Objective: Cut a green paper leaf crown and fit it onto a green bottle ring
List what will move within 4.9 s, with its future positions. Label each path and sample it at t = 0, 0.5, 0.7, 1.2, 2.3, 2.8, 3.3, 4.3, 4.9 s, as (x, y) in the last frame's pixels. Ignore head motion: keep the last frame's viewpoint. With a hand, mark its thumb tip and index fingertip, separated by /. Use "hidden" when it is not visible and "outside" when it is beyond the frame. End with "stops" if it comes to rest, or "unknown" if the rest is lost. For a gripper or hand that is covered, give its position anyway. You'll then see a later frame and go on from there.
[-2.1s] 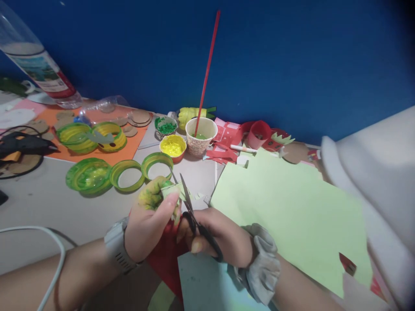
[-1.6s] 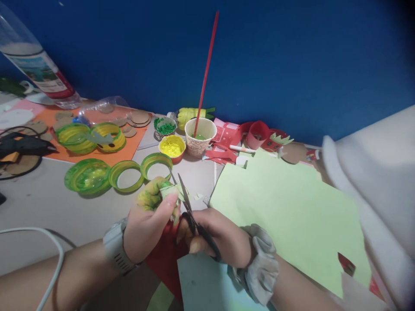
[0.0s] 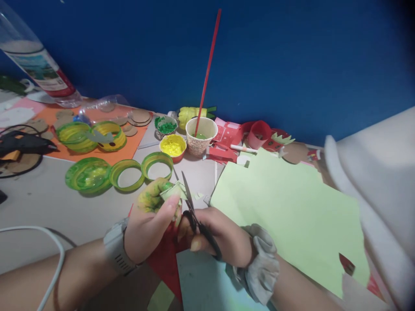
left hand: (182, 192)/(173, 203) (178, 190)/(173, 203) (177, 191)/(173, 203) (179, 194)/(173, 204) (175, 188)/(171, 206) (185, 192)/(175, 207) (182, 192)/(178, 207) (178, 191)/(175, 212) (181, 191)/(174, 208)
right hand: (191, 252)/(177, 245) (189, 250)/(180, 242) (186, 250)/(181, 242) (185, 251)/(180, 242) (180, 251)/(181, 242) (189, 249)/(182, 242) (190, 248)/(185, 244) (182, 246)/(183, 241) (178, 252)/(182, 241)

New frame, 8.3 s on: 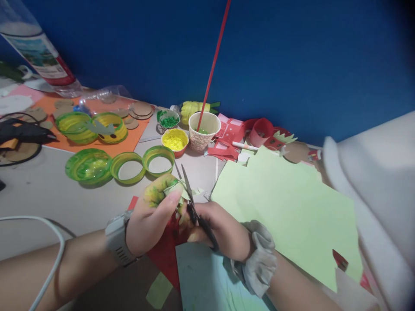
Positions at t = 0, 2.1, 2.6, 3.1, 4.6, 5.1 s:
black-handled scissors: (194, 210) (230, 195) (232, 197) (236, 197) (227, 199) (221, 202)
small green paper leaf cutout: (177, 189) (193, 206) (192, 208) (191, 199) (190, 197) (188, 212)
left hand: (178, 186)/(177, 201) (194, 197)/(187, 211) (193, 195)/(187, 214) (196, 204)/(191, 213) (189, 198)/(191, 203) (199, 205)/(189, 216)
right hand: (183, 241)/(183, 233) (195, 206)/(200, 208) (198, 200)/(203, 207) (198, 191)/(206, 204) (196, 199)/(200, 206) (187, 215)/(197, 215)

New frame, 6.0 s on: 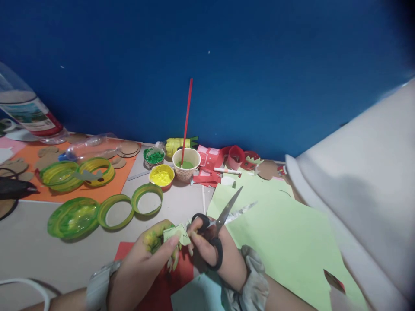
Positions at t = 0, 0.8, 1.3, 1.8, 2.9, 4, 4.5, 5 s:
black-handled scissors: (215, 230) (213, 229) (217, 228) (192, 250) (194, 263) (190, 268) (190, 273) (188, 269)
small green paper leaf cutout: (178, 235) (180, 240) (187, 253) (177, 238) (182, 254) (181, 254) (180, 260) (183, 256)
left hand: (186, 233)/(183, 244) (179, 232)/(179, 243) (192, 244)/(181, 265) (172, 230)/(171, 247) (177, 240)/(183, 269) (177, 244)/(169, 287) (174, 249)/(178, 285) (176, 247)/(181, 284)
right hand: (188, 230)/(190, 240) (187, 235)/(190, 242) (189, 229)/(195, 238) (174, 280)/(182, 267) (179, 310)/(184, 285) (187, 298)/(177, 299) outside/(167, 295) (186, 300)/(180, 298)

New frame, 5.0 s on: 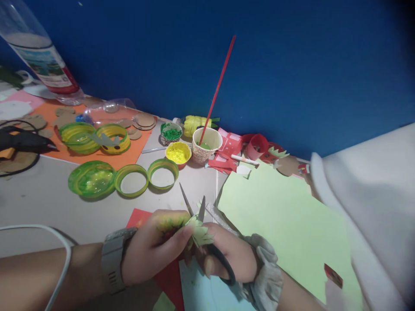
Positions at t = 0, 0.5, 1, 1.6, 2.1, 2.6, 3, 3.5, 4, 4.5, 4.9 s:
black-handled scissors: (205, 244) (206, 242) (204, 241) (203, 239) (203, 240) (203, 237) (202, 235) (201, 233) stops
small green paper leaf cutout: (200, 232) (201, 230) (201, 228) (201, 227) (199, 229) (202, 226) (202, 223) (204, 221) stops
left hand: (195, 222)/(195, 256) (198, 224)/(197, 253) (196, 223)/(192, 252) (194, 217)/(190, 250) (193, 218)/(194, 251) (195, 217)/(194, 250) (197, 218)/(195, 249) (196, 219)/(195, 250) (197, 219)/(191, 249) stops
right hand: (207, 272)/(192, 267) (204, 276)/(201, 264) (204, 270)/(189, 260) (205, 268)/(198, 260) (204, 271)/(199, 260) (204, 268)/(190, 260) (203, 261)/(186, 259) (199, 256)/(193, 262) (198, 256)/(184, 255) (197, 253)/(185, 257) (198, 255)/(189, 261)

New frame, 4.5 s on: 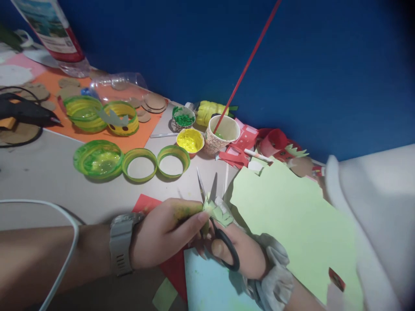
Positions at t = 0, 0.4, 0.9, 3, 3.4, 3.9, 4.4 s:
right hand: (212, 249)/(193, 249) (214, 251)/(198, 252) (211, 254)/(189, 244) (214, 262)/(186, 234) (205, 264)/(195, 241) unknown

